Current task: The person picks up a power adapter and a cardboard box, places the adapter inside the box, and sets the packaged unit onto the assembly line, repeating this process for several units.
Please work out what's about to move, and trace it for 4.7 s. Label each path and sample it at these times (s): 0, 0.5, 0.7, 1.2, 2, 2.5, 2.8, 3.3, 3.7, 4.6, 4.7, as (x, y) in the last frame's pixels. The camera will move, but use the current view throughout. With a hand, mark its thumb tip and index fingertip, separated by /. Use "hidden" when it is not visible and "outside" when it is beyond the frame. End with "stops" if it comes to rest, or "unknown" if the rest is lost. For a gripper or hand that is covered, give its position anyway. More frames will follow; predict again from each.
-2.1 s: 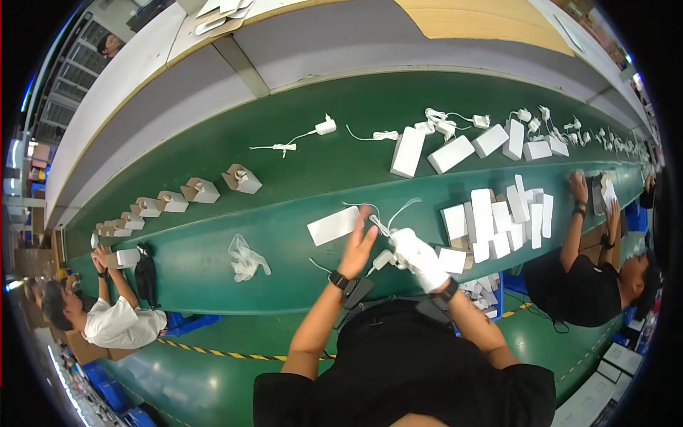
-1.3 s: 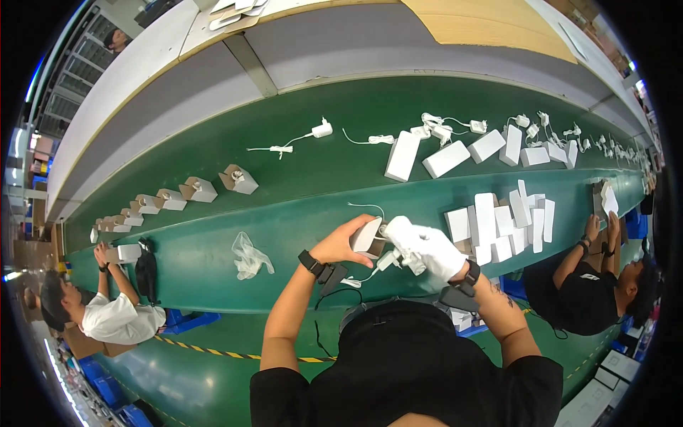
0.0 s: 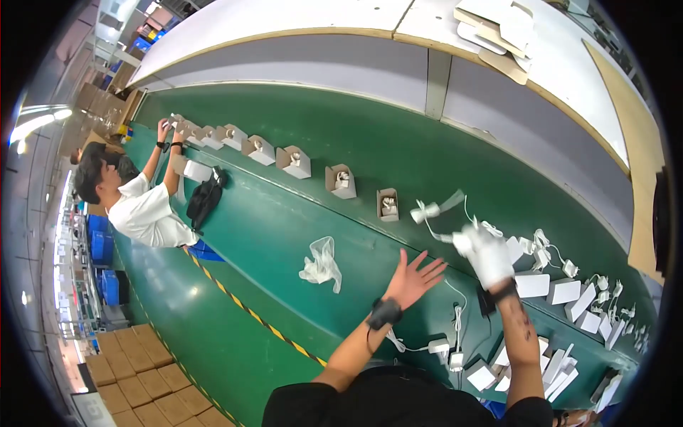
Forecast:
small white cardboard box: (512, 251) (512, 251) (512, 251) (512, 251) (492, 319) (487, 327) (484, 306) (435, 231) stops
small white cardboard box: (531, 285) (531, 285) (531, 285) (531, 285) (531, 285) (531, 285) (531, 285) (531, 285) (531, 285) (524, 280) (515, 280)
white power adapter with cord: (463, 242) (499, 349) (494, 344) (505, 328) (527, 369) (506, 340) (485, 301) (441, 231) stops
white power adapter with cord: (533, 259) (533, 259) (533, 259) (533, 259) (533, 259) (533, 259) (533, 259) (512, 247) (527, 337) (552, 378) (555, 391)
left hand: (414, 251)/(429, 250) (484, 295)/(493, 294) (496, 313)/(506, 311) (499, 304)/(509, 300) (477, 321)/(507, 302) (475, 340)/(496, 308) (471, 314)/(486, 284) (428, 256)/(413, 232) (488, 289)/(506, 296) (523, 297)/(529, 268) (505, 300)/(515, 268)
right hand: (468, 251)/(471, 236) (501, 351)/(508, 332) (478, 351)/(489, 335) (491, 331)/(501, 314) (525, 366)/(508, 359) (502, 340)/(506, 335) (488, 310)/(489, 305) (512, 255)/(517, 243) (514, 344)/(521, 333) (552, 377)/(542, 361) (560, 384)/(546, 371)

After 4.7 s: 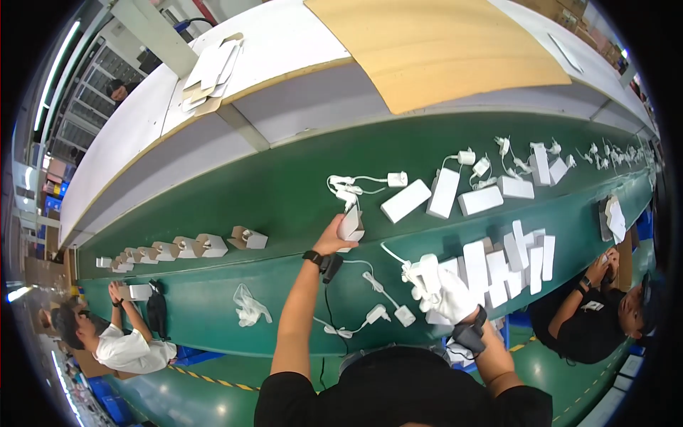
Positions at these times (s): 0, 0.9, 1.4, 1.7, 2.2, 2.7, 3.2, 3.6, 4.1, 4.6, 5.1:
small white cardboard box: (351, 223) (345, 260) (289, 226) stops
small white cardboard box: (406, 201) (406, 201) (406, 201) (406, 201) (406, 201) (406, 201) (406, 201) (406, 211) (443, 247) (344, 230) (329, 227)
white power adapter with cord: (419, 274) (346, 258) (288, 223) (288, 223) (288, 223) (288, 223) (288, 223) (288, 223) (288, 223) (288, 223) hidden
white power adapter with cord: (346, 195) (346, 195) (339, 189) (361, 203) (430, 252) (437, 251) (453, 227) (502, 244) (463, 246) (344, 229) (324, 224)
white power adapter with cord: (397, 179) (397, 179) (397, 179) (397, 179) (397, 179) (397, 179) (397, 179) (397, 179) (397, 179) (400, 178) (427, 197)
left hand: (356, 244)/(349, 215) (356, 273)/(346, 241) (298, 252)/(270, 245) (346, 233)/(369, 228) (374, 244)/(377, 239) (396, 236)/(404, 223) (419, 218)/(405, 203) (406, 231)/(401, 201) (441, 270)/(439, 232) (359, 236)/(340, 221) (404, 240)/(419, 238)
right hand: (439, 264)/(413, 266) (360, 255)/(357, 253) (347, 195)/(348, 190) (373, 223)/(366, 206) (427, 259)/(422, 245) (441, 260)/(431, 249) (443, 239)/(443, 232) (506, 245)/(482, 246) (454, 257)/(453, 247) (401, 192)/(398, 176) (424, 209)/(433, 189)

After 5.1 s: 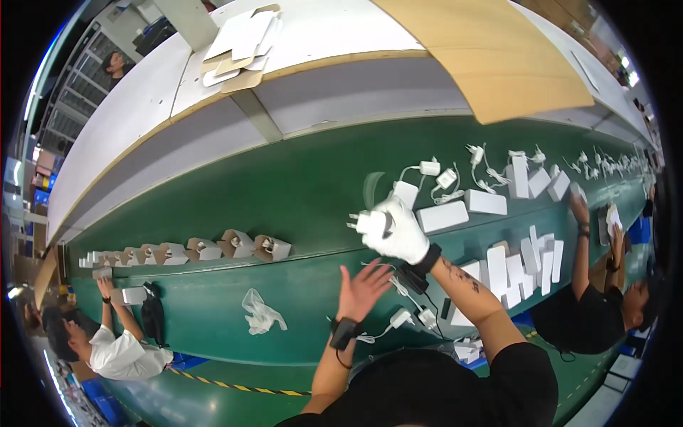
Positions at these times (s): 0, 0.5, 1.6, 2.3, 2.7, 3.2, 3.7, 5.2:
small white cardboard box: (403, 195) (403, 195) (415, 227) (439, 246) (353, 215) stops
small white cardboard box: (442, 217) (442, 217) (442, 217) (442, 217) (442, 217) (442, 217) (442, 217) (394, 217)
white power adapter with cord: (370, 223) (448, 279) (491, 243) (443, 244) (353, 214) stops
white power adapter with cord: (429, 168) (429, 168) (429, 168) (429, 168) (428, 172) (501, 240) (481, 247) (395, 215)
left hand: (351, 264)/(371, 259) (400, 241)/(414, 235) (412, 246)/(405, 212) (443, 268)/(433, 232) (366, 223)/(338, 205) (433, 224)/(457, 216) (466, 229)/(466, 217) (406, 228)/(379, 205)
right hand: (370, 234)/(380, 212) (456, 295)/(449, 271) (506, 244)/(475, 235) (436, 251)/(431, 243) (427, 170)/(432, 159) (506, 240)/(498, 231) (476, 252)/(477, 236) (442, 191)/(439, 179)

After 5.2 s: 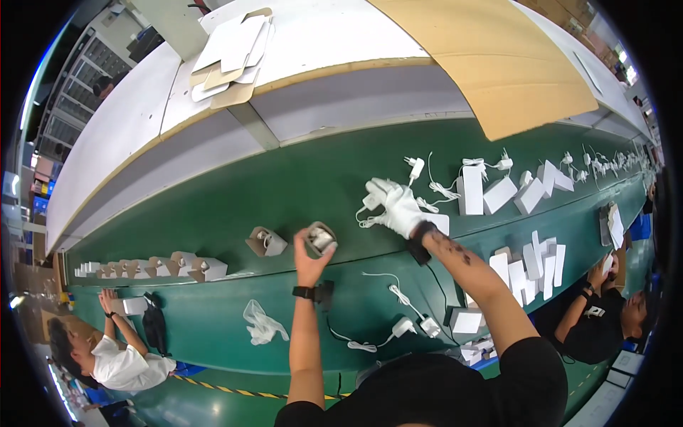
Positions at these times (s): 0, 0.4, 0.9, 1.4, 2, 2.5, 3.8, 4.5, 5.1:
small white cardboard box: (319, 239) (304, 236) stops
small white cardboard box: (437, 223) (437, 223) (437, 223) (437, 223) (423, 253) (442, 277) (349, 226) stops
white power adapter with cord: (319, 238) (303, 233) (303, 233) (303, 233) (303, 233) (303, 233) (303, 233) hidden hidden
white power adapter with cord: (372, 200) (381, 232) (455, 278) (462, 262) (466, 296) (457, 277) (348, 222) stops
white power adapter with cord: (416, 168) (416, 168) (416, 168) (416, 168) (416, 168) (416, 168) (445, 209) (483, 265) (510, 258)
left hand: (335, 250)/(309, 225) (359, 273)/(369, 266) (415, 244)/(449, 252) (426, 240)/(424, 231) (415, 262)/(422, 232) (435, 298)/(438, 257) (410, 237)/(430, 246) (476, 268)/(477, 268) (491, 281)/(491, 283)
right hand: (373, 211)/(369, 198) (382, 237)/(381, 221) (451, 286)/(448, 272) (463, 262)/(455, 251) (474, 282)/(453, 300) (460, 289)/(455, 269) (441, 203)/(437, 196) (483, 247)/(460, 250) (500, 251)/(486, 244)

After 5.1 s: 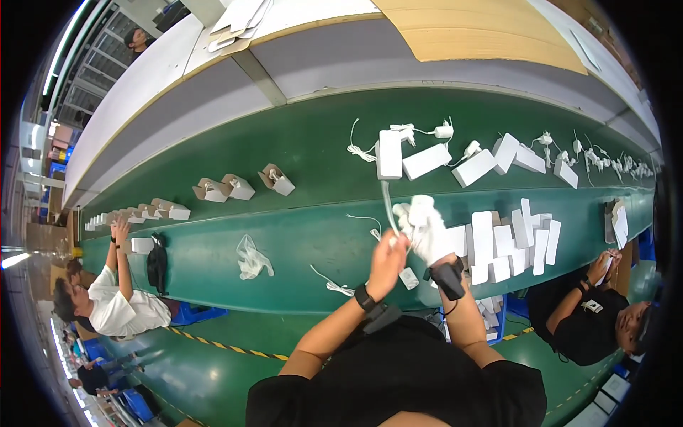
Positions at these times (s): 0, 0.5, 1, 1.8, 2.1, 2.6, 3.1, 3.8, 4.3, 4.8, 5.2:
small white cardboard box: (388, 154) (388, 154) (389, 152) (409, 212) (407, 210) (331, 170) stops
small white cardboard box: (426, 161) (426, 161) (426, 161) (426, 161) (426, 161) (426, 161) (426, 161) (426, 161) (426, 161) (423, 168) (451, 196)
white power adapter with cord: (418, 213) (398, 236) (446, 200) (431, 210) (422, 205) (332, 169) stops
white power adapter with cord: (406, 133) (406, 133) (406, 133) (406, 133) (406, 133) (403, 140) (399, 154) (464, 214) (459, 214) (497, 198) (508, 206)
left hand: (398, 238)/(404, 242) (375, 210)/(396, 208) (401, 172)/(382, 158) (406, 233)/(414, 194) (416, 233)/(409, 195) (347, 179)/(325, 160) (341, 201)/(311, 194) (422, 175)/(431, 169) (437, 166)/(447, 166) (422, 183)/(410, 160) (453, 217)/(448, 183)
right hand: (420, 209)/(409, 202) (403, 242)/(396, 232) (445, 200)/(436, 192) (439, 212)/(434, 214) (425, 213)/(426, 207) (402, 141)/(396, 138) (394, 151)/(391, 145) (466, 223)/(464, 208) (461, 216)/(449, 209) (503, 201)/(488, 196) (511, 211)/(493, 209)

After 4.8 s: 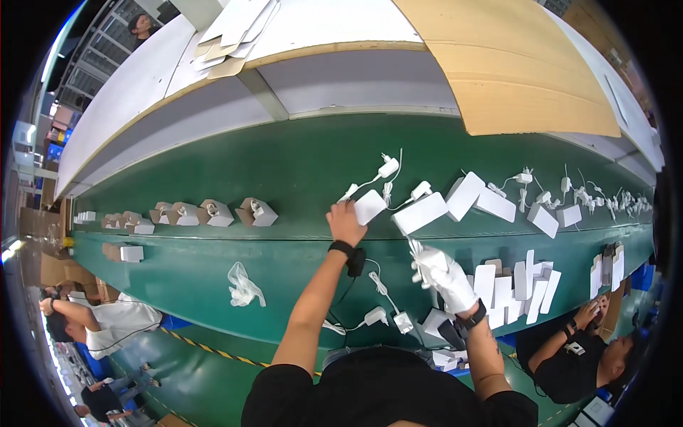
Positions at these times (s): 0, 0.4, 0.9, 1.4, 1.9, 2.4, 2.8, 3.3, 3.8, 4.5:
small white cardboard box: (368, 207) (376, 252) (377, 261) (309, 213) stops
small white cardboard box: (419, 213) (419, 213) (419, 213) (419, 213) (419, 213) (419, 213) (419, 213) (426, 209) (443, 254) (419, 245)
white power adapter with cord: (426, 264) (423, 285) (391, 266) (309, 212) (303, 211) stops
white power adapter with cord: (388, 168) (388, 168) (388, 168) (391, 167) (416, 198) (465, 270) (432, 280) (491, 267) (486, 275) (426, 243)
left hand: (366, 223)/(354, 197) (376, 274)/(380, 234) (393, 287)/(386, 245) (334, 224)/(307, 202) (362, 237)/(375, 233) (406, 252)/(425, 260) (417, 249)/(440, 247) (419, 221)/(409, 199) (439, 282)/(444, 237) (428, 264)/(419, 228)
right hand: (435, 267)/(422, 256) (429, 290)/(414, 279) (396, 272)/(399, 264) (393, 169)/(394, 156) (422, 199)/(419, 189) (469, 274)/(463, 257) (427, 295)/(425, 278) (483, 277)/(484, 257) (486, 287)/(488, 259) (437, 245)/(433, 243)

